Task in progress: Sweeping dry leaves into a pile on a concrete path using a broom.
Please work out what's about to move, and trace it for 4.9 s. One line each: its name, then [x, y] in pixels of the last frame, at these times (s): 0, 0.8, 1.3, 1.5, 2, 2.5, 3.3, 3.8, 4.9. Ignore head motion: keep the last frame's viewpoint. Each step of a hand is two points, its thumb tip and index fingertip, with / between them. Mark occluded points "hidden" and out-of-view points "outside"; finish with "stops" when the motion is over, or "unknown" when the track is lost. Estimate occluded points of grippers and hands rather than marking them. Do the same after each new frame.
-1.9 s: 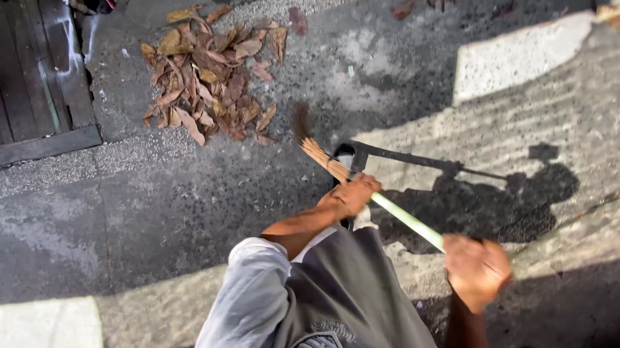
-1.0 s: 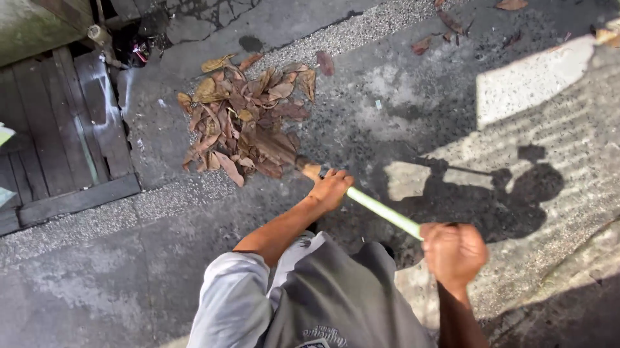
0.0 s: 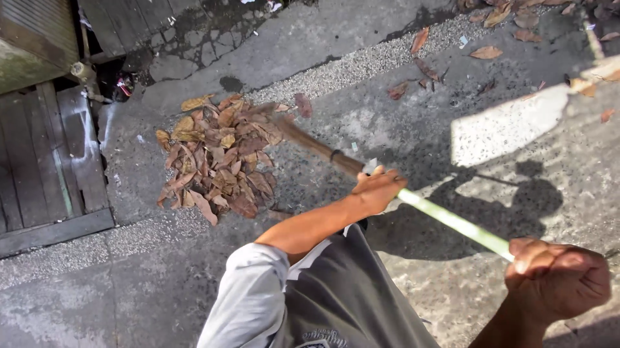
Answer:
stick broom with green handle: [395, 190] [400, 173] [428, 186] [402, 172] [439, 167] [420, 168] [446, 170] [424, 166] [323, 170]
pile of dry leaves: [219, 155] [189, 167] stops
left hand: [382, 196]/[401, 187] [385, 178]/[395, 173] [411, 190]/[427, 182] [390, 173]/[408, 166] [427, 174]/[442, 169] [397, 174]/[417, 166] [434, 171]/[451, 169] [409, 168]/[427, 163] [321, 175]/[331, 166]
right hand: [571, 257]/[544, 261] [562, 221]/[536, 225] outside/[608, 246] [532, 210]/[517, 209] [613, 287]/[580, 265] [547, 226]/[545, 233] [581, 240]/[562, 250] [542, 246]/[540, 269] [399, 196]/[400, 196]

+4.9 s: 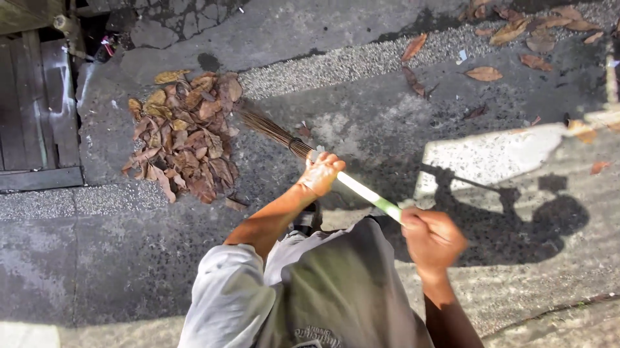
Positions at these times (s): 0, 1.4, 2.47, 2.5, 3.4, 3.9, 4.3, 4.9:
stick broom with green handle: [337, 174] [376, 195] [419, 202] [409, 206] [440, 195] [505, 154] [475, 171] [386, 181]
narrow reddish-orange leaf: [414, 46] [414, 46] [414, 46] [414, 46] [414, 46] [414, 46] [367, 122] [345, 123]
slender dark brown leaf: [414, 82] [414, 82] [414, 82] [414, 82] [359, 103] [333, 131] [333, 131] hidden
left hand: [331, 177]/[342, 170] [364, 200]/[378, 194] [397, 204]/[413, 203] [392, 204]/[404, 204] [418, 193]/[431, 192] [470, 152]/[494, 148] [445, 172]/[465, 165] [374, 185]/[383, 178]
right hand: [415, 216]/[416, 216] [465, 248]/[465, 252] [507, 282]/[520, 265] [495, 274]/[508, 257] [584, 280]/[587, 276] [613, 222]/[615, 224] outside [473, 225]/[474, 221]

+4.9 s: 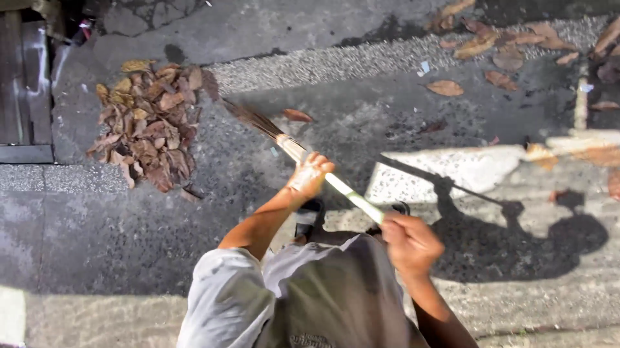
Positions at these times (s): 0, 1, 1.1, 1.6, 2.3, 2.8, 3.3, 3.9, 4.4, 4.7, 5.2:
stick broom with green handle: [325, 175] [358, 163] [345, 164] [321, 174] [400, 204] [467, 232] [579, 274] [552, 264] [537, 245] [512, 210] [472, 196]
narrow reddish-orange leaf: [297, 116] [219, 137] [195, 166] stops
oval orange-brown leaf: [445, 88] [445, 88] [445, 88] [445, 88] [445, 88] [445, 88] [445, 88] [445, 88] [445, 88] [482, 98] [354, 132]
left hand: [323, 179]/[331, 173] [359, 166]/[370, 159] [349, 167]/[361, 156] [320, 181]/[334, 168] [385, 201]/[403, 200] [434, 222]/[447, 224] [545, 250]/[557, 257] [529, 260]/[527, 262] [505, 235]/[521, 237] [491, 206]/[507, 209] [450, 194]/[476, 191]
right hand: [392, 222]/[392, 218] [427, 225]/[417, 232] [390, 216]/[396, 214] [388, 229]/[391, 223] [492, 292]/[489, 280] [565, 320]/[567, 317] outside outside outside [614, 308]/[618, 313] [572, 293]/[587, 300]

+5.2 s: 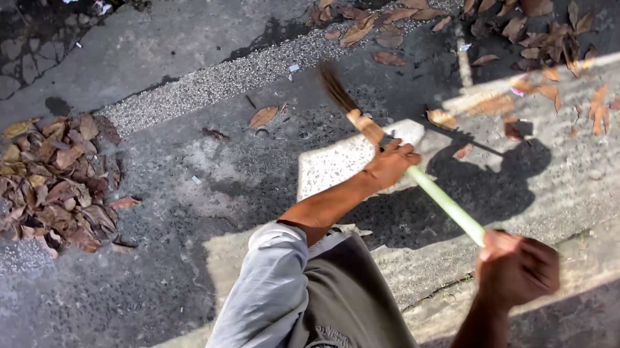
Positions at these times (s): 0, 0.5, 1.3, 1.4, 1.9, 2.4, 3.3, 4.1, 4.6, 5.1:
stick broom with green handle: [407, 166] [372, 175] [310, 183] [300, 186] [277, 190] [242, 198] [296, 222] [317, 222] [297, 209] [250, 191]
oval orange-brown leaf: [263, 117] [62, 179] stops
left hand: [392, 170]/[414, 163] [364, 174]/[382, 168] [316, 178]/[329, 174] [308, 189]/[322, 182] [282, 189]/[295, 184] [259, 198]/[266, 193] [297, 220]/[313, 218] [323, 218]/[334, 217] [303, 208]/[311, 206] [264, 194]/[270, 191]
right hand: [500, 239]/[513, 242] [475, 245]/[470, 251] [366, 239]/[368, 242] [348, 233]/[349, 235] [330, 252]/[331, 253] [288, 243]/[293, 247] [346, 286]/[348, 289] [365, 296]/[365, 302] [375, 287]/[375, 295] [317, 243]/[315, 244]

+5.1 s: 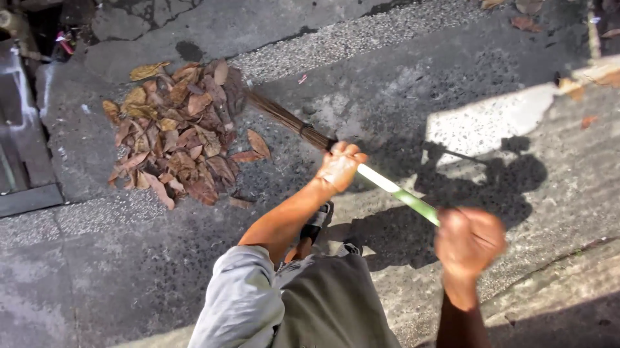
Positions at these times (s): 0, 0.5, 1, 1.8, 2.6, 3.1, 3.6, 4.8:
stick broom with green handle: [356, 165] [356, 174] [393, 189] [341, 204] [419, 252] [451, 254] [527, 266] outside
curled tan leaf: [572, 89] [572, 89] [572, 89] [572, 89] [572, 89] [572, 89] [572, 89] [588, 116]
left hand: [358, 170]/[364, 167] [359, 176]/[362, 177] [383, 191]/[398, 186] [328, 204]/[341, 201] [403, 233]/[415, 218] [427, 237]/[439, 233] [496, 251]/[514, 252] outside
right hand: [459, 218]/[459, 220] [452, 212]/[452, 214] [488, 244]/[491, 249] [427, 241]/[427, 238] [495, 315]/[496, 314] [519, 328]/[514, 323] outside outside

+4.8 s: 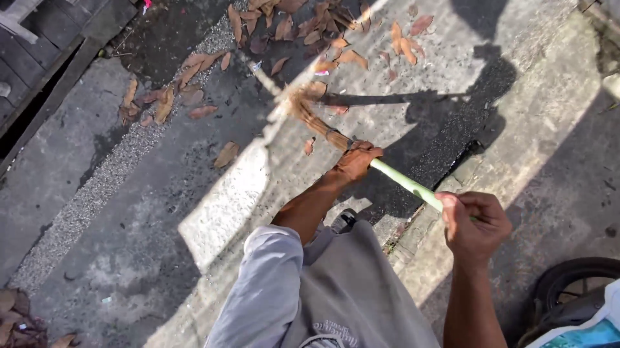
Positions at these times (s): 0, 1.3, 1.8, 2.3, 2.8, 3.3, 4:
stick broom with green handle: [371, 160] [299, 183] [315, 199] [314, 224] [218, 266] [189, 287] [178, 297]
curled tan leaf: [226, 155] [188, 190] [188, 190] [176, 220] hidden hidden [4, 313]
left hand: [366, 164]/[376, 159] [302, 186]/[309, 175] [316, 201]/[328, 188] [316, 220]/[330, 206] [238, 250]/[247, 239] [212, 276]/[224, 262] [205, 280]/[212, 269]
right hand: [454, 199]/[460, 200] [366, 182]/[369, 178] [393, 223]/[398, 221] [400, 262]/[403, 263] [268, 305]/[269, 305] [225, 323]/[225, 321] [210, 333]/[208, 331]

